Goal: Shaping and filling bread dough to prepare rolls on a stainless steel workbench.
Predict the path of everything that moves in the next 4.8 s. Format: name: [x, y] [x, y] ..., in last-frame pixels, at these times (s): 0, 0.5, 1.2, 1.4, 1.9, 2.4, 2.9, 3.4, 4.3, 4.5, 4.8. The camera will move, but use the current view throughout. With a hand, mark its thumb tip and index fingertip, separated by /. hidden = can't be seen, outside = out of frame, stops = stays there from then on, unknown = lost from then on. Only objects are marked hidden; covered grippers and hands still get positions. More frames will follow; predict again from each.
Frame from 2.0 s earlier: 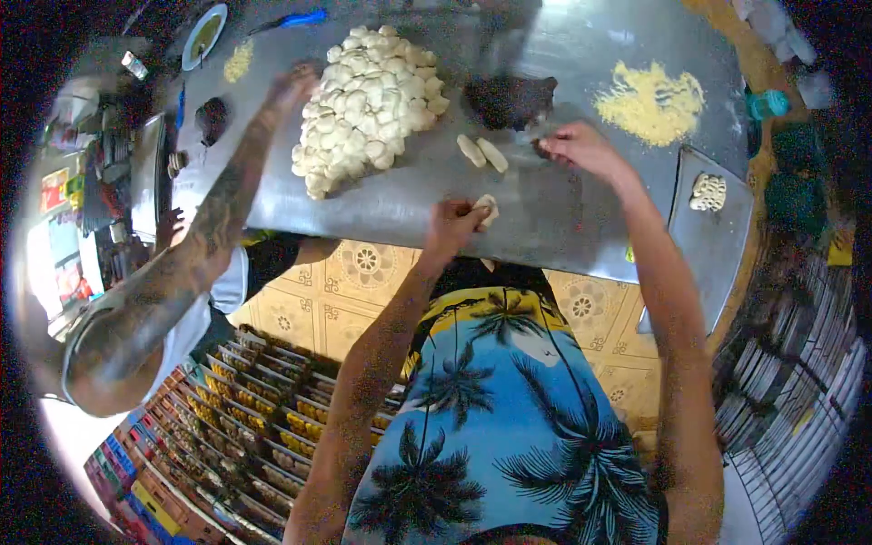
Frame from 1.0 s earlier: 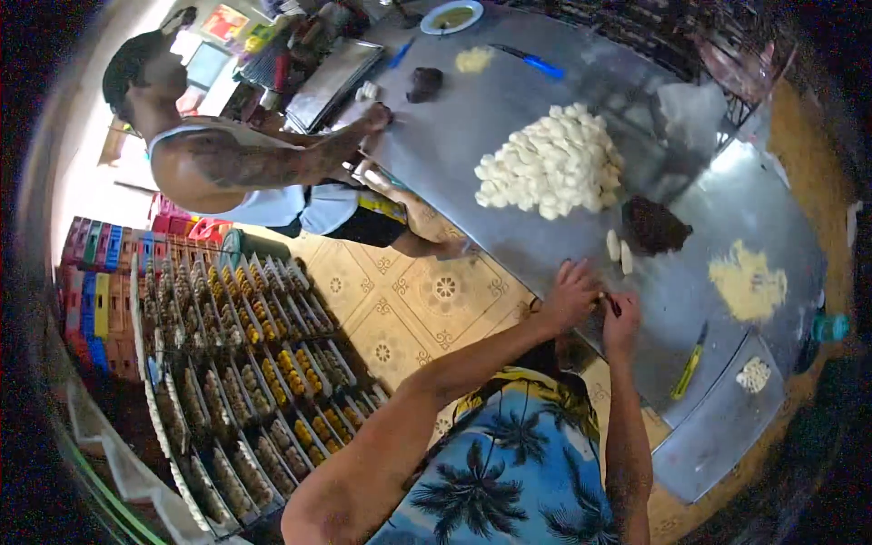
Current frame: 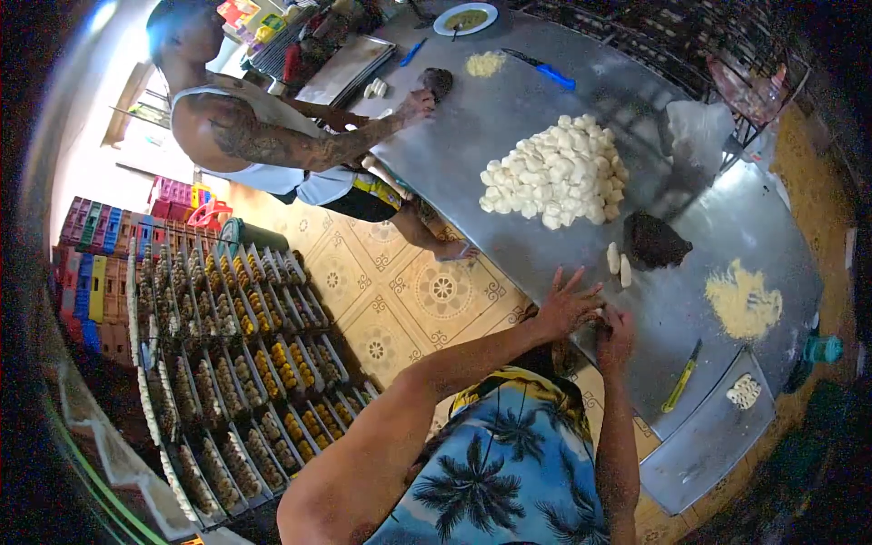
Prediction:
white dough piece: [601, 316] [601, 316] [604, 285] [607, 273] stops
white dough piece: hidden hidden hidden hidden [542, 193] [579, 321] [592, 314] [592, 313] [592, 325] stops
pinch of dark filling: hidden hidden hidden hidden hidden [659, 269] [596, 317] hidden hidden hidden hidden
left hand: [593, 317]/[598, 302] [593, 323]/[599, 307] [562, 326]/[574, 305] [555, 289]/[565, 268] [543, 201]/[544, 189] [575, 334]/[578, 327] [590, 318]/[590, 316] [582, 316]/[589, 303] [582, 324]/[587, 310] stops
right hand: [604, 319]/[611, 311] [604, 323]/[608, 317] [603, 300]/[611, 293] [606, 282]/[613, 276] [655, 282]/[664, 272] [653, 273]/[657, 268] [591, 337]/[601, 319] [595, 321]/[600, 307] [595, 331]/[599, 316] [597, 332]/[604, 314] [594, 337]/[598, 319]

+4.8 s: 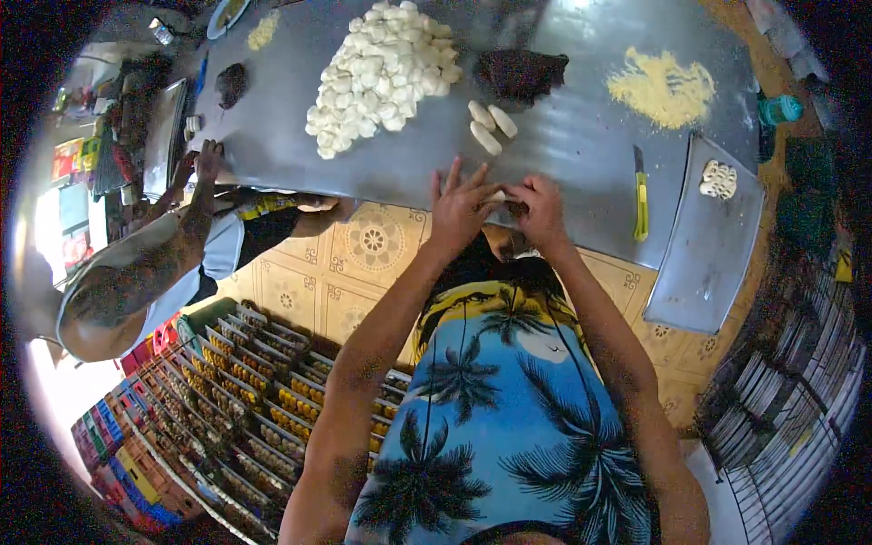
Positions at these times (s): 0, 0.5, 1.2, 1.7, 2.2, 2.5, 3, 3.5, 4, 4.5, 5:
white dough piece: [503, 196] [518, 161] [503, 141] stops
white dough piece: hidden hidden [387, 117] [411, 123] [421, 137] [427, 145] stops
white dough piece: hidden hidden hidden hidden [350, 151] [445, 181] [500, 182] [507, 182] [509, 189] [509, 183] [500, 195]
pinch of dark filling: hidden hidden hidden hidden [424, 146] [492, 158] [507, 182] hidden hidden hidden hidden
left hand: [494, 202]/[494, 185] [491, 170]/[495, 148] [382, 123]/[375, 115] [402, 130]/[406, 123] [364, 151]/[365, 148] [455, 184]/[452, 170] [505, 182]/[504, 170] [504, 192]/[506, 165] [502, 192]/[500, 172] [501, 196]/[499, 171] [497, 205]/[496, 185]
right hand: [518, 205]/[511, 185] [523, 176]/[528, 165] [536, 133]/[540, 126] [539, 109]/[548, 103] [432, 154]/[431, 139] [500, 167]/[500, 147] [513, 207]/[509, 179] [520, 184]/[515, 173] [516, 187]/[512, 177] [516, 188]/[515, 174] [515, 205]/[510, 190]

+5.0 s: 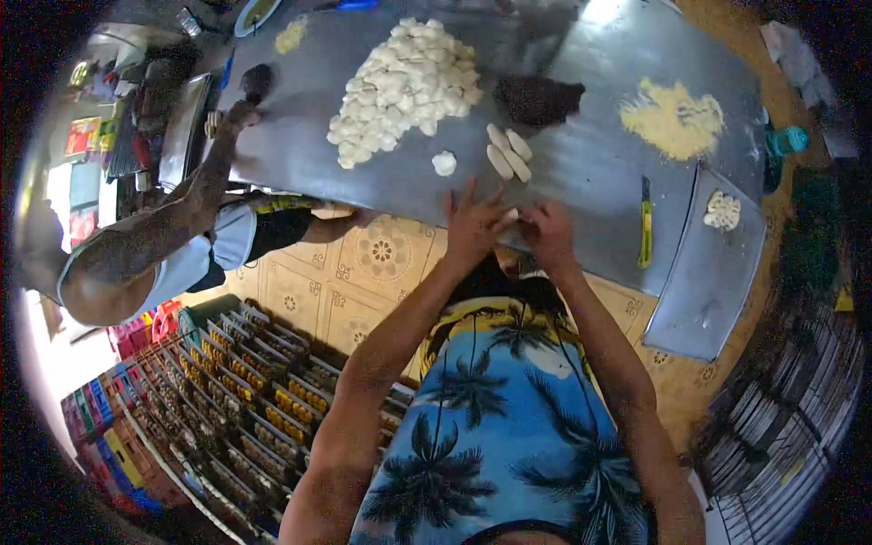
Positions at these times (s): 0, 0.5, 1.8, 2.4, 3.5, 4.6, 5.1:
white dough piece: [444, 163] [444, 163] [517, 222] [508, 217] [518, 219] [505, 236] [524, 192]
white dough piece: [511, 217] [507, 219] [501, 183] stops
pinch of dark filling: hidden hidden [531, 201] [508, 220] hidden hidden hidden
left hand: [508, 226]/[508, 207] [478, 218]/[479, 198] [512, 224]/[512, 227] [500, 218]/[501, 206] [512, 228]/[511, 210] [500, 241]/[503, 219] [505, 213]/[508, 192]
right hand: [525, 228]/[521, 212] [513, 233]/[513, 219] [540, 211]/[543, 195] [519, 252]/[513, 226] [528, 225]/[523, 215] [519, 247]/[518, 231] [528, 201]/[532, 188]

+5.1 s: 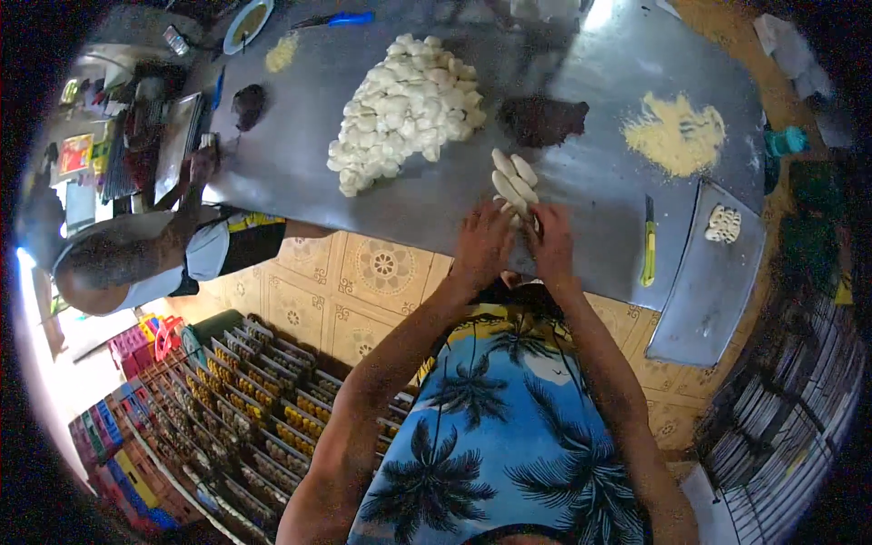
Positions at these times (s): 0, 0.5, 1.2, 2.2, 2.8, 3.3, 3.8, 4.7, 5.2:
yellow utility knife: [649, 243] [660, 229] [539, 231] [530, 230] [529, 232] [528, 234] [520, 245] [508, 222] [573, 222]
white dough piece: [508, 210] [534, 220] hidden hidden hidden hidden hidden hidden [508, 212]
left hand: [510, 236]/[513, 215] [536, 190]/[532, 156] [522, 199]/[522, 166] [519, 193]/[521, 166] [512, 189]/[512, 164] [512, 203]/[512, 176] [506, 208]/[507, 179] [496, 194]/[496, 165] [493, 205]/[491, 176]
right hand: [533, 224]/[537, 211] [654, 235]/[664, 232] [536, 225]/[548, 193] [527, 223]/[530, 187] [523, 220]/[527, 184] [525, 244]/[526, 209] [520, 244]/[523, 208] [508, 230]/[509, 194] [505, 251]/[509, 220]

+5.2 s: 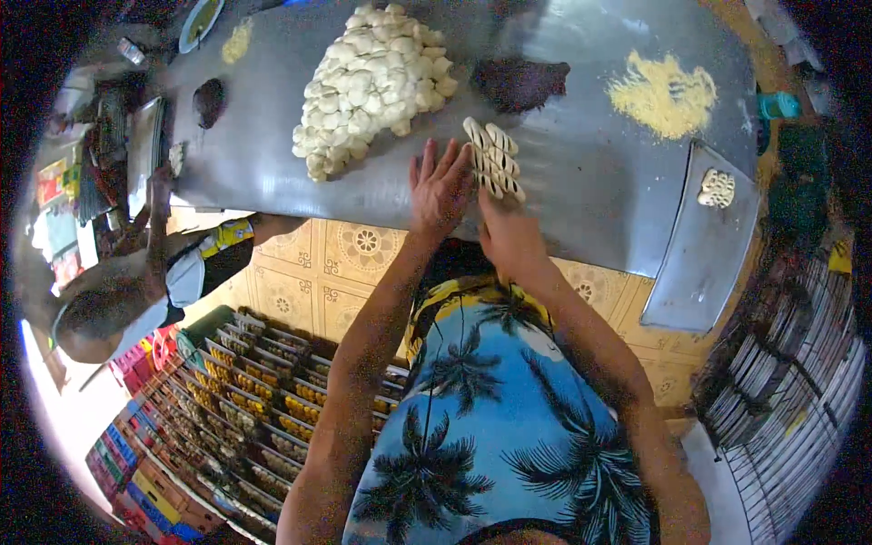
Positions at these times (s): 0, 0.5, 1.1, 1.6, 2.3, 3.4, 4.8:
yellow utility knife: [555, 193] [611, 194] stops
filled dough roll: [503, 139] [500, 140] [559, 151] [642, 91] [648, 64] [750, 206] [749, 200]
filled dough roll: [476, 132] [480, 130] [551, 134] [642, 71] [644, 46] [748, 198] [739, 197]
white dough piece: [481, 159] [476, 156] [536, 157] [622, 88] [629, 62] [738, 200] [736, 206]
white dough piece: [505, 163] [500, 161] [554, 170] [634, 100] [641, 77] [744, 212] [746, 210]
white dough piece: [512, 187] [505, 183] [548, 190] [617, 110] [631, 92] [733, 215] [741, 218]
white dough piece: [488, 183] [480, 179] [531, 180] [610, 97] [621, 77] [732, 202] [733, 215]
left hand: [471, 176]/[467, 146] [468, 178]/[477, 112] [544, 170]/[553, 122] [624, 73]/[634, 76] [626, 53]/[639, 54] [715, 193]/[728, 183] [455, 195]/[459, 179]
right hand: [488, 224]/[490, 190] [553, 193]/[578, 158] [524, 198]/[547, 159] [609, 237]/[641, 234] [606, 218]/[618, 202] [703, 239]/[713, 232] [531, 128]/[533, 109]

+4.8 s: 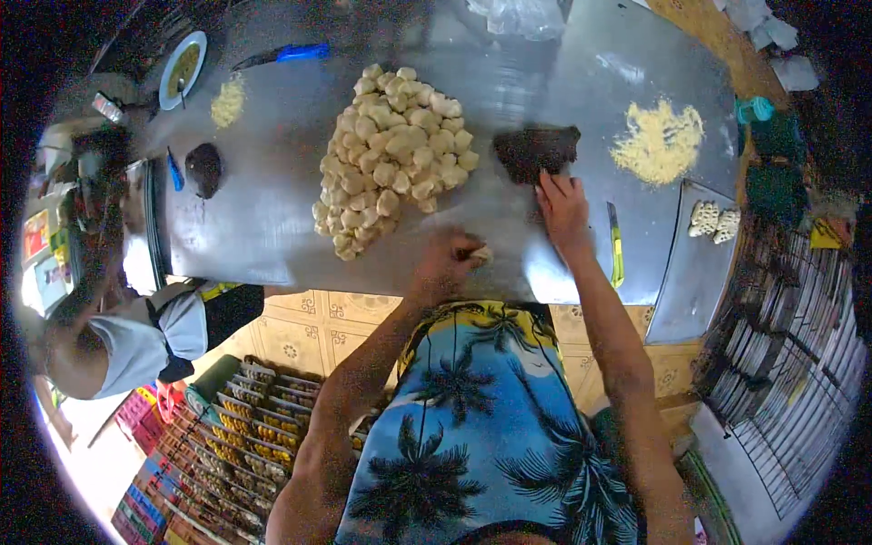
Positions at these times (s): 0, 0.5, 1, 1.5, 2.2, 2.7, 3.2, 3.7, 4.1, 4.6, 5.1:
white dough piece: [480, 255] [518, 242] [533, 249] [534, 254] [538, 250] [533, 257] [535, 264] [511, 223] stops
white dough piece: hidden hidden hidden hidden hidden hidden hidden [302, 240] [474, 265] [514, 252] [511, 251]
pinch of dark filling: hidden [544, 228] [539, 246] [541, 247] hidden hidden hidden hidden hidden hidden hidden
pinch of dark filling: hidden hidden hidden hidden hidden hidden hidden hidden [527, 181] [521, 254] hidden
left hand: [480, 261]/[480, 243] [519, 244]/[510, 233] [535, 246]/[524, 237] [527, 255]/[526, 227] [528, 252]/[525, 234] [523, 261]/[526, 241] [439, 259]/[426, 238] [311, 241]/[300, 233] [476, 267]/[474, 259] [525, 257]/[517, 247] [507, 257]/[507, 239]
right hand: [543, 189]/[544, 172] [546, 234]/[541, 227] [544, 266]/[539, 242] [540, 250]/[543, 237] [546, 250]/[543, 235] [542, 264]/[540, 248] [535, 262]/[536, 248] [536, 197]/[540, 183] [530, 188]/[532, 181] [529, 277]/[525, 258] [519, 256]/[521, 245]

